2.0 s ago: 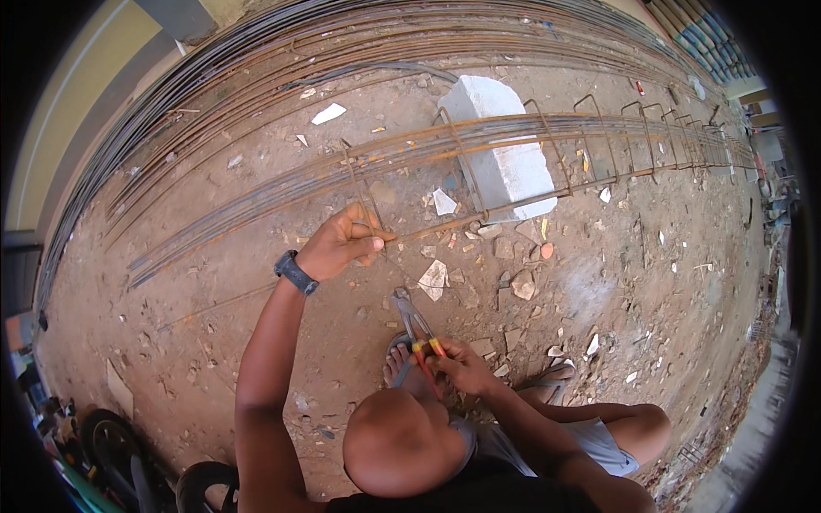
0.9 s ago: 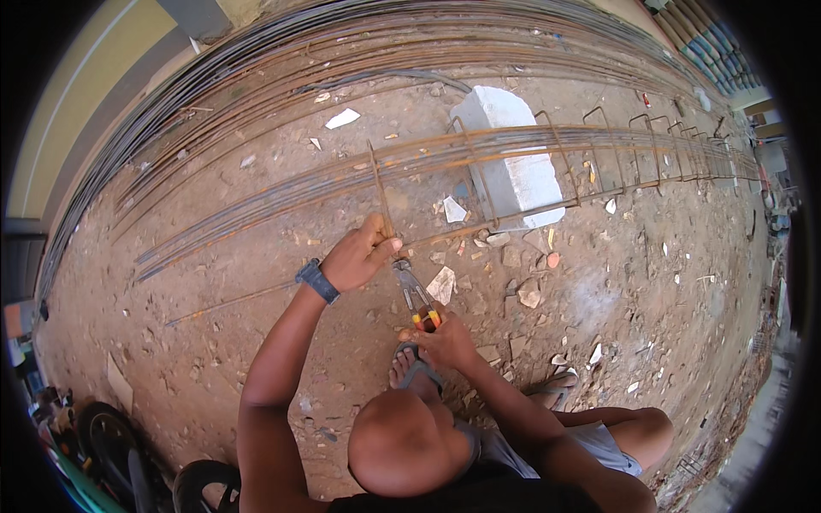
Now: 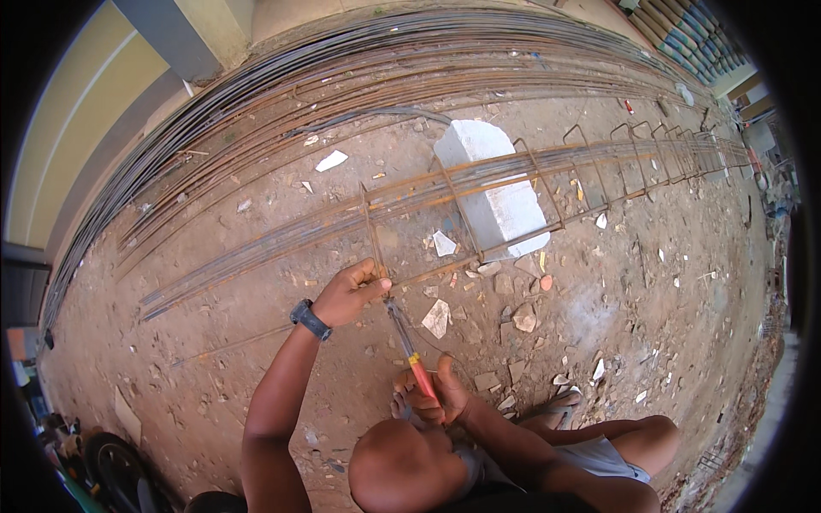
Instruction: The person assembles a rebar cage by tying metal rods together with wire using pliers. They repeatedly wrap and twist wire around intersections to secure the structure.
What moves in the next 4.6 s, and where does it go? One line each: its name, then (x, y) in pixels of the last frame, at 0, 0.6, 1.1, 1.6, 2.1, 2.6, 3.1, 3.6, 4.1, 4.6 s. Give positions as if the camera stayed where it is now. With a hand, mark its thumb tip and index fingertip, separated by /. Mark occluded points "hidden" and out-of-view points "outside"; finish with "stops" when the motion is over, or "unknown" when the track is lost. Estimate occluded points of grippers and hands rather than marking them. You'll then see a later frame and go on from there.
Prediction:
pliers with red and yellow handles: (410, 354) (407, 352) (414, 335) (405, 354) (403, 338) (425, 343) (435, 338) (681, 374) hidden hidden
thin tie wire: hidden hidden hidden hidden hidden (399, 331) (518, 352) (713, 361) hidden hidden
left hand: (388, 283)/(382, 285) (385, 281)/(379, 284) (378, 281)/(367, 286) (360, 282)/(353, 274) (370, 312)/(382, 300) (405, 335)/(408, 334) (430, 330)/(427, 332) (717, 309)/(704, 310) unknown
right hand: (421, 366)/(398, 384) (406, 372)/(400, 381) (416, 362)/(434, 340) (408, 378)/(392, 384) (400, 364)/(401, 369) (423, 363)/(430, 354) (436, 361)/(444, 341) (677, 389)/(672, 391) unknown

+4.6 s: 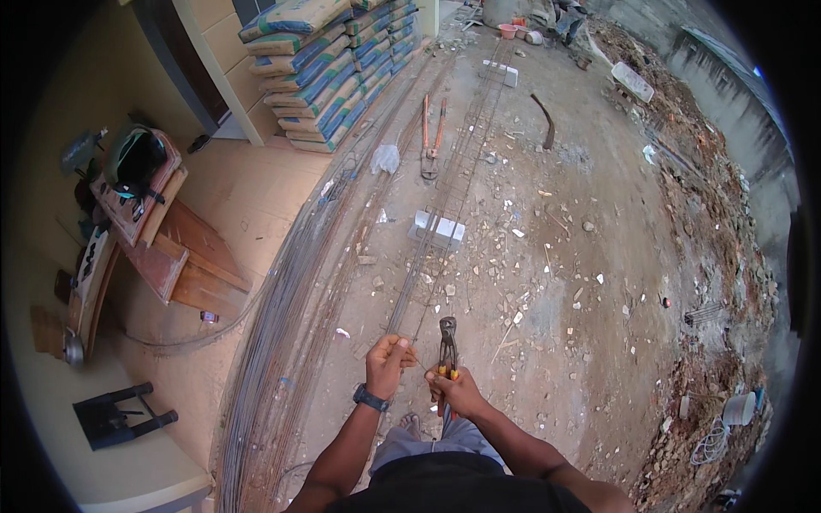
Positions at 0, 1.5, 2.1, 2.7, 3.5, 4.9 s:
pliers with red and yellow handles: (448, 363) (416, 173) (432, 166) (459, 95) (570, 136) (654, 348)
rectangular rebar stirrup: hidden (349, 174) (341, 155) (429, 85) (519, 127) (634, 355)
rectangular rebar stirrup: hidden hidden hidden (438, 88) (539, 113) (631, 328)
left hand: (407, 345)/(409, 344) (353, 180)/(352, 180) (345, 157)/(344, 161) (427, 85)/(432, 88) (487, 104)/(498, 110) (631, 400)/(639, 389)
right hand: (428, 376)/(430, 381) (408, 175)/(408, 177) (425, 169)/(426, 170) (450, 94)/(447, 98) (562, 119)/(556, 126) (653, 332)/(646, 336)

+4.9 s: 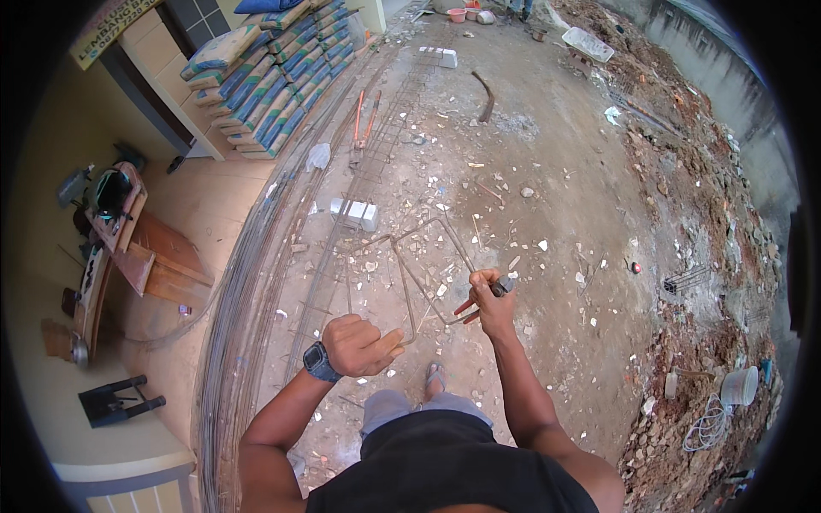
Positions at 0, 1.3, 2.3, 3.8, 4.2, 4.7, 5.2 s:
pliers with red and yellow handles: (488, 295) (431, 507) outside outside outside outside (320, 505)
rectangular rebar stirrup: (381, 290) (345, 508) outside outside outside outside (273, 493)
rectangular rebar stirrup: (437, 269) (356, 498) outside outside outside outside (285, 483)
left hand: (398, 349)/(399, 334) (336, 509)/(325, 463) outside outside outside outside (263, 484)/(273, 484)
right hand: (476, 273)/(474, 280) (392, 506)/(400, 496) outside outside outside outside (300, 489)/(313, 490)

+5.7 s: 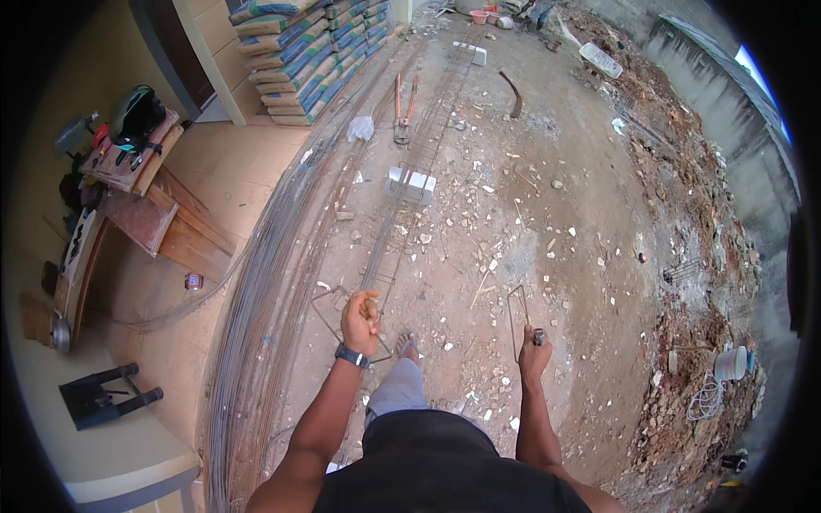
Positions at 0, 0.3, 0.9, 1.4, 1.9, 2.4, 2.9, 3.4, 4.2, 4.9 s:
pliers with red and yellow handles: (538, 340) (462, 243) (471, 147) (454, 97) (472, 101) (513, 106) (487, 116) (436, 105) (422, 109) (488, 74)
rectangular rebar stirrup: (350, 326) (419, 230) (414, 116) (445, 86) (438, 91) (422, 77) (388, 68) (347, 102) (351, 102) (447, 64)
rectangular rebar stirrup: (520, 323) (434, 220) hidden hidden hidden hidden hidden hidden hidden hidden
left hand: (361, 293)/(374, 293) (393, 199)/(417, 201) (395, 101)/(405, 104) (434, 72)/(442, 75) (432, 74)/(434, 80) (414, 69)/(417, 74) (384, 61)/(382, 64) (343, 105)/(341, 107) (350, 104)/(347, 106) (447, 63)/(448, 66)
right hand: (528, 326)/(529, 336) (448, 230)/(454, 237) (453, 138)/(458, 146) (442, 94)/(447, 104) (462, 93)/(459, 99) (502, 98)/(502, 101) (476, 114)/(477, 118) (429, 107)/(429, 109) (415, 112)/(415, 113) (481, 69)/(478, 72)

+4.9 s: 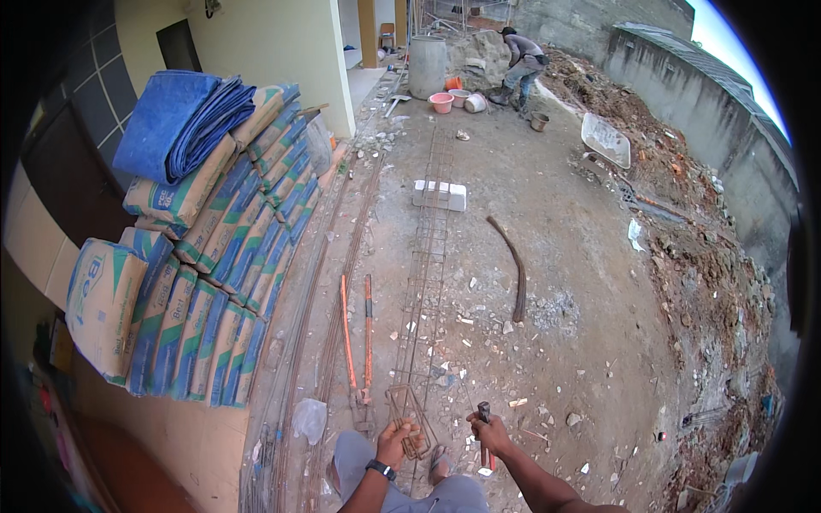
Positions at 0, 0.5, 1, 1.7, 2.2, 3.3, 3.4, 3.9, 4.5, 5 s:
pliers with red and yellow handles: (486, 433) outside outside hidden hidden hidden hidden hidden hidden hidden
rectangular rebar stirrup: (407, 419) (476, 501) outside hidden hidden hidden hidden hidden hidden hidden
left hand: (406, 427)/(410, 421) (480, 510)/(492, 500) outside unknown
right hand: (473, 421)/(468, 423) outside outside unknown

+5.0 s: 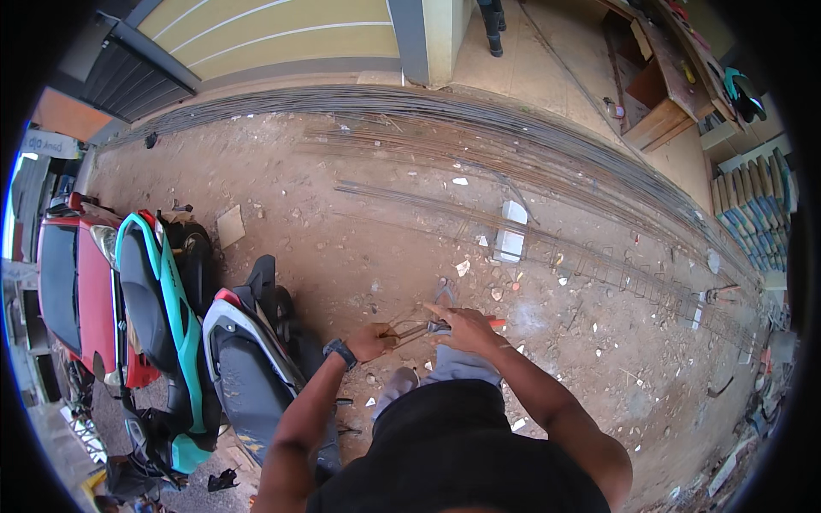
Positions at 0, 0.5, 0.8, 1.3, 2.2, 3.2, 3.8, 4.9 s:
pliers with red and yellow handles: (459, 324) (403, 258) (374, 227) (378, 237) (413, 257) (412, 270) stops
rectangular rebar stirrup: (400, 336) (377, 245) (362, 215) (322, 223) (407, 213) (370, 207) stops
thin tie wire: hidden hidden hidden (370, 229) hidden (435, 259) (412, 219) (430, 232)
left hand: (393, 343)/(394, 341) (363, 227)/(366, 212) (354, 203)/(361, 210) (320, 210)/(324, 214) (410, 207)/(408, 211) (379, 204)/(372, 198) (409, 222)/(406, 227) (428, 236)/(428, 232)
right hand: (434, 344)/(432, 308) (381, 264)/(391, 261) (362, 230)/(370, 229) (369, 242)/(373, 244) (408, 257)/(415, 257) (436, 259)/(436, 258) (414, 218)/(416, 219) (445, 223)/(449, 225)

